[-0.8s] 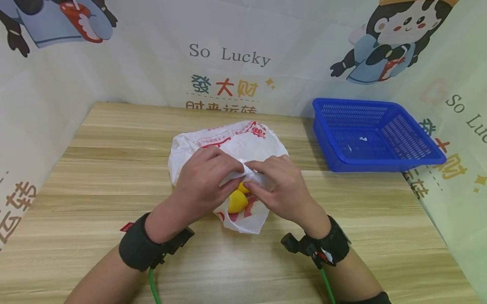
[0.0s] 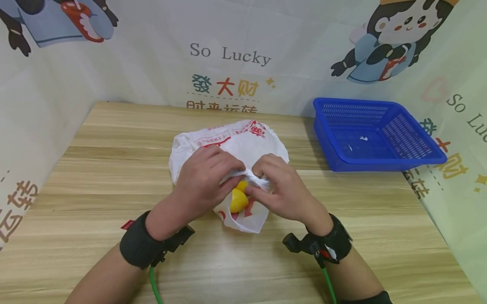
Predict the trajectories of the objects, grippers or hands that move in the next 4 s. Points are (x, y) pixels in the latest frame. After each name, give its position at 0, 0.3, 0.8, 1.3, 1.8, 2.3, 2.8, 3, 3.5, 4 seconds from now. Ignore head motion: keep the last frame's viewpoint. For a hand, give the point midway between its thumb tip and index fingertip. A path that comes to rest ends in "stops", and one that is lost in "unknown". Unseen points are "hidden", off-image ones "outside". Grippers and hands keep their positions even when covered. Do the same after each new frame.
left hand: (238, 172) (235, 169) (235, 170) (238, 173) (236, 171) (230, 164) (223, 157) (220, 155) (203, 142) (193, 137)
right hand: (245, 183) (245, 181) (245, 177) (247, 175) (257, 168) (266, 165) (265, 161) (269, 159) (278, 153) (285, 148)

